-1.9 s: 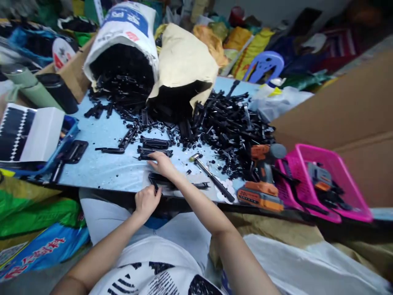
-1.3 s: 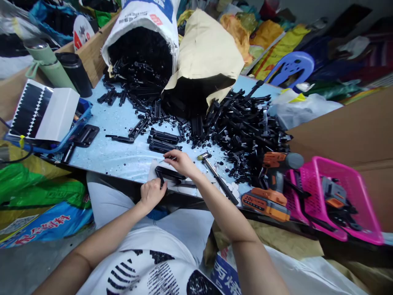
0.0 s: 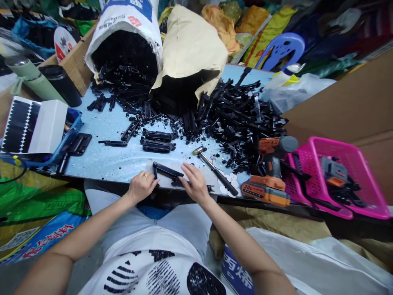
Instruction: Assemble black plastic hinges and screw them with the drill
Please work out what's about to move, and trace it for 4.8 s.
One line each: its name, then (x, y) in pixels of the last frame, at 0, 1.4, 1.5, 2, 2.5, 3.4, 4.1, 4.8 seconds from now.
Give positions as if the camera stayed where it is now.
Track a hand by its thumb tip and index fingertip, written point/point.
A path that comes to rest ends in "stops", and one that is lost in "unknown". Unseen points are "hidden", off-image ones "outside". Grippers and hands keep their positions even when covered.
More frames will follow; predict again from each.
black plastic hinge body: (168, 170) (181, 199) (181, 182) (160, 147) stops
black plastic hinge body: hidden hidden hidden (190, 111) (187, 162) (185, 171) (186, 171) (182, 160)
short black plastic hinge link: hidden hidden hidden hidden hidden (169, 173) (170, 172) (163, 165)
left hand: (158, 179)/(155, 178) (176, 217)/(180, 187) (176, 192)/(179, 174) (158, 134)/(156, 124) (137, 111)/(136, 111) (177, 174)/(179, 166) (179, 174)/(180, 168) (177, 159)/(180, 152)
right hand: (178, 179)/(176, 167) (172, 173)/(169, 157) (173, 154)/(172, 143) (187, 119)/(192, 114) (187, 167)/(188, 158) (181, 178)/(181, 161) (183, 178)/(180, 164) (177, 165)/(176, 151)

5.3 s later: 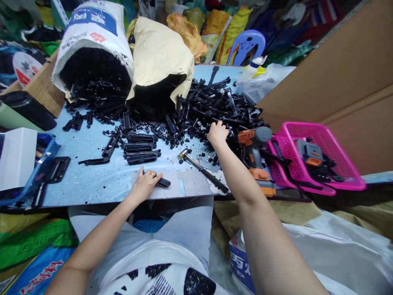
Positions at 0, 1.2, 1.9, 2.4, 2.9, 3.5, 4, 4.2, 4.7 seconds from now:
long black plastic hinge arm: hidden (170, 188) (178, 187) (180, 188) (180, 188) (180, 188) (180, 188) (174, 187) (179, 183)
short black plastic hinge link: (144, 172) (134, 185) (146, 193) (146, 193) (145, 193) (146, 192) (146, 193) hidden hidden
left hand: (154, 181)/(162, 175) (167, 194)/(163, 178) (168, 150)/(170, 147) (163, 148)/(162, 148) (139, 177)/(138, 178) (141, 183)/(145, 177) (140, 186)/(145, 179) (158, 194)/(160, 181) (164, 194)/(162, 180)
right hand: (208, 129)/(210, 126) (174, 191)/(178, 185) (179, 190)/(183, 185) (203, 156)/(200, 153) (187, 141)/(190, 140) (170, 180)/(172, 180) (169, 182)/(169, 183) (173, 191)/(169, 181) (176, 191)/(179, 181)

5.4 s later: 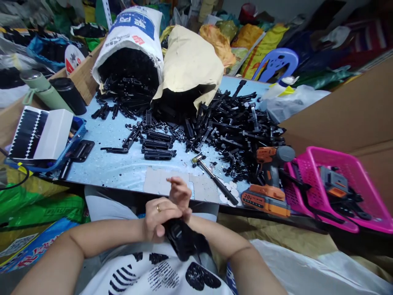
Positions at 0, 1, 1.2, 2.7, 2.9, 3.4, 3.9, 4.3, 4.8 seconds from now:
black plastic hinge body: (180, 236) (156, 160) stops
long black plastic hinge arm: hidden hidden hidden hidden hidden (199, 139) (178, 190) (176, 186) (186, 193)
short black plastic hinge link: hidden hidden hidden hidden (151, 174) (144, 177) (145, 178) (144, 179) (158, 189)
left hand: (162, 236)/(181, 216) (129, 109)/(122, 111) (128, 108)/(123, 107) (164, 170)/(168, 163) (156, 175)/(155, 164) (163, 181)/(168, 175) (173, 194)/(172, 179) (173, 193)/(168, 181) (187, 140)/(189, 141)
right hand: (179, 210)/(167, 189) (169, 150)/(168, 145) (167, 184)/(170, 171) (167, 182)/(167, 166) (181, 161)/(179, 153) (202, 149)/(202, 144) (183, 194)/(187, 190) (184, 191)/(188, 186) (196, 188)/(196, 182)

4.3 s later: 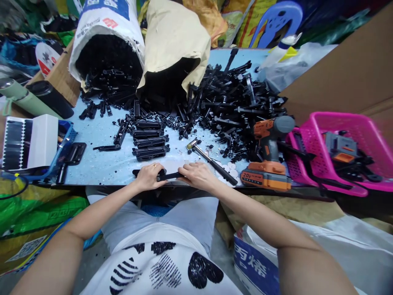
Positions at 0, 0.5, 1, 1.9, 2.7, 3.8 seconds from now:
black plastic hinge body: (156, 173) (162, 172) stops
long black plastic hinge arm: (174, 175) (185, 181) (186, 178) (186, 178) (182, 176) (186, 170)
short black plastic hinge link: (136, 173) (152, 180) (152, 180) (150, 180) hidden hidden
left hand: (168, 182)/(163, 172) (179, 127)/(181, 128) (172, 133)/(172, 131) (147, 171)/(149, 166) (165, 169)/(159, 170) (158, 162)/(150, 167)
right hand: (178, 178)/(183, 174) (191, 174)/(191, 169) (206, 125)/(204, 124) (177, 169)/(175, 169) (180, 179)/(190, 176) (169, 177)/(168, 160)

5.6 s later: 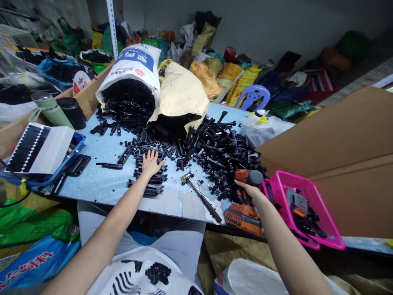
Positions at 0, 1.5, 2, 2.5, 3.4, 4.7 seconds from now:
orange and grey cordless drill: (247, 199) (151, 134) (154, 148) (147, 160) hidden hidden
left hand: (164, 159)/(157, 151) (167, 168)/(158, 156) (164, 184)/(156, 169) (163, 183)/(157, 169) (152, 195)/(150, 177) (152, 195)/(151, 177)
right hand: (232, 181)/(237, 186) (146, 144)/(148, 143) (148, 159)/(149, 156) (142, 170)/(144, 169) unknown

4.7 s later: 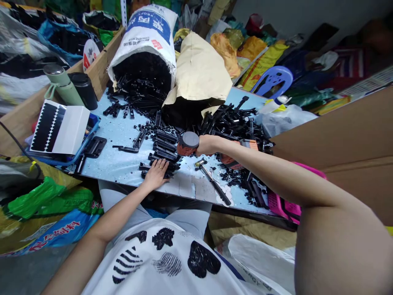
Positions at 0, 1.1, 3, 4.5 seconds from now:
orange and grey cordless drill: hidden (215, 183) (261, 186) (261, 186)
bunch of black plastic hinges: (163, 154) (163, 154) (163, 154) (165, 172)
left hand: (170, 179)/(168, 162) (169, 177)/(169, 164) (146, 172)/(146, 168) (161, 173)/(155, 171)

